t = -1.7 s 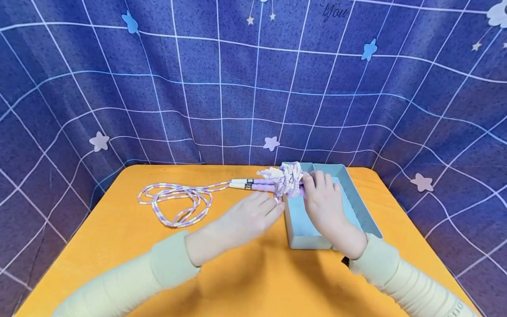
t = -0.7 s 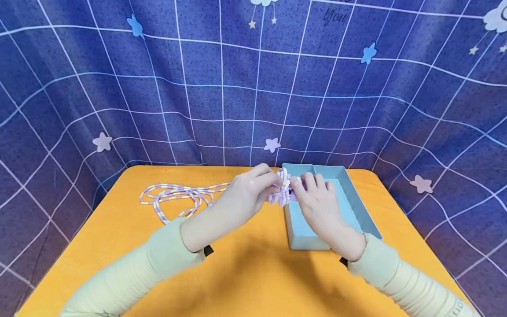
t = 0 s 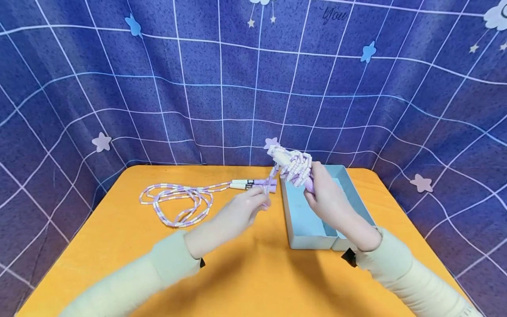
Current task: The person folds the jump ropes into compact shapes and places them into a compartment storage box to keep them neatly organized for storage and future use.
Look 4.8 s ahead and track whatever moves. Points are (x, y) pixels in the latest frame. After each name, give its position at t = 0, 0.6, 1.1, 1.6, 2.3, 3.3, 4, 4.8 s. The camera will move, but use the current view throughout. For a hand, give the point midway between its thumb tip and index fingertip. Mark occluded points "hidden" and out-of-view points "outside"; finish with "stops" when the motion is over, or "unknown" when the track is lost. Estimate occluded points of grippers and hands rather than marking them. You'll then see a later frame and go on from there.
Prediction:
purple and white beaded jump rope: (295, 167) (292, 165) (283, 182) (280, 187) (278, 201) (279, 195) (279, 207) (280, 212)
left hand: (262, 206) (264, 212) (276, 206) (271, 186) (269, 193) (268, 198) (264, 204) (270, 205)
right hand: (302, 179) (294, 178) (293, 184) (288, 185) (287, 193) (288, 191) (288, 194) (287, 196)

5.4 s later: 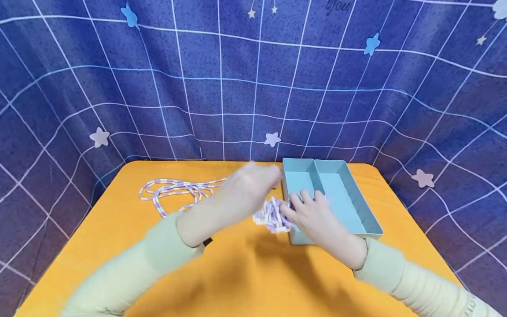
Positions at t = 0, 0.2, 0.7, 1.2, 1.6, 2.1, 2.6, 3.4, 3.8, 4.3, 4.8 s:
purple and white beaded jump rope: (275, 216) (281, 221) (299, 201) (334, 183) (345, 186) (342, 189) (340, 192) (342, 193) stops
purple and white beaded jump rope: (196, 188) (196, 188) (196, 188) (196, 188) (196, 188) (196, 188) (195, 184) (197, 187) (200, 191) (207, 199) hidden
left hand: (266, 183) (266, 178) (264, 188) (259, 179) (259, 178) (257, 180) (254, 181) (246, 182) (247, 178) (258, 172) (261, 177)
right hand: (288, 203) (292, 210) (310, 199) (340, 191) (347, 197) (344, 202) (339, 204) (319, 184) (292, 181) (274, 183) (276, 179)

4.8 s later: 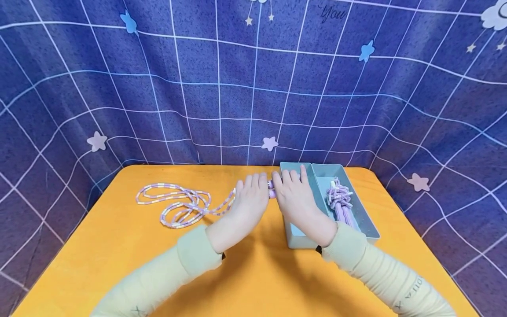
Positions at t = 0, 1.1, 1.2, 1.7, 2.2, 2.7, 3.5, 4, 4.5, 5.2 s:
purple and white beaded jump rope: (210, 210) (265, 192) (265, 191) (262, 182) (271, 154) (291, 132) (276, 161) (271, 188) (270, 191) (269, 196)
left hand: (258, 180) (252, 191) (252, 189) (242, 182) (229, 196) (231, 214) (239, 203) (260, 180) (263, 162) (253, 163)
right hand: (273, 183) (271, 180) (271, 178) (285, 167) (310, 146) (335, 135) (313, 153) (290, 171) (279, 179) (279, 188)

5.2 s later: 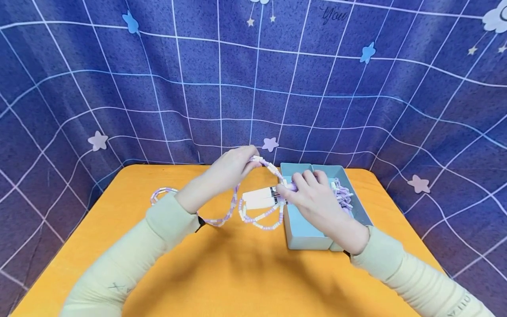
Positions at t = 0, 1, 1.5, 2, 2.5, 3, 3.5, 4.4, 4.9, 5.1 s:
purple and white beaded jump rope: (269, 196) (275, 178) (279, 169) (276, 175) (273, 189) (264, 199) (261, 205) (271, 193) (274, 179) (275, 176)
left hand: (254, 163) (246, 197) (253, 221) (261, 224) (259, 198) (253, 175) (247, 169) (236, 171) (234, 184) (235, 192)
right hand: (279, 189) (293, 170) (295, 162) (290, 168) (284, 178) (276, 189) (273, 195) (286, 186) (292, 175) (294, 171)

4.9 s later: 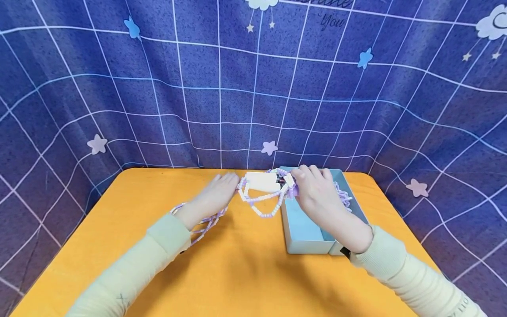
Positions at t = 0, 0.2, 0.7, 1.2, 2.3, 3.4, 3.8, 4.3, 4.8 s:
purple and white beaded jump rope: (273, 182) (275, 179) (281, 165) (276, 165) (266, 193) (257, 221) (265, 221) (272, 210) (272, 192)
left hand: (233, 187) (235, 195) (234, 211) (237, 232) (251, 202) (238, 168) (235, 168) (223, 175) (234, 192)
right hand: (291, 178) (293, 174) (298, 163) (291, 162) (273, 185) (269, 207) (279, 206) (288, 198) (282, 185)

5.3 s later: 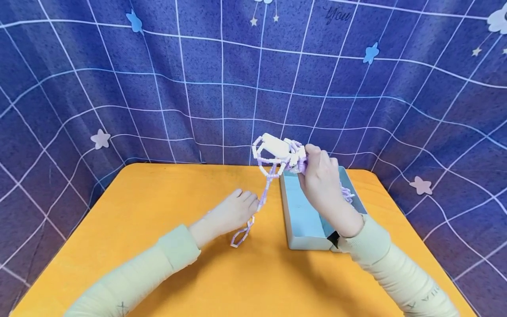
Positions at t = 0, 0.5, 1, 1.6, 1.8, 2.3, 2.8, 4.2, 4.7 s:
purple and white beaded jump rope: (285, 153) (288, 154) (282, 171) (271, 208) (265, 219) (264, 232) (269, 237) (279, 178) (286, 157)
left hand: (248, 207) (263, 229) (268, 224) (262, 188) (255, 176) (245, 166) (242, 167) (243, 197) (248, 209)
right hand: (299, 156) (306, 153) (296, 166) (281, 193) (276, 202) (271, 212) (272, 215) (291, 172) (299, 157)

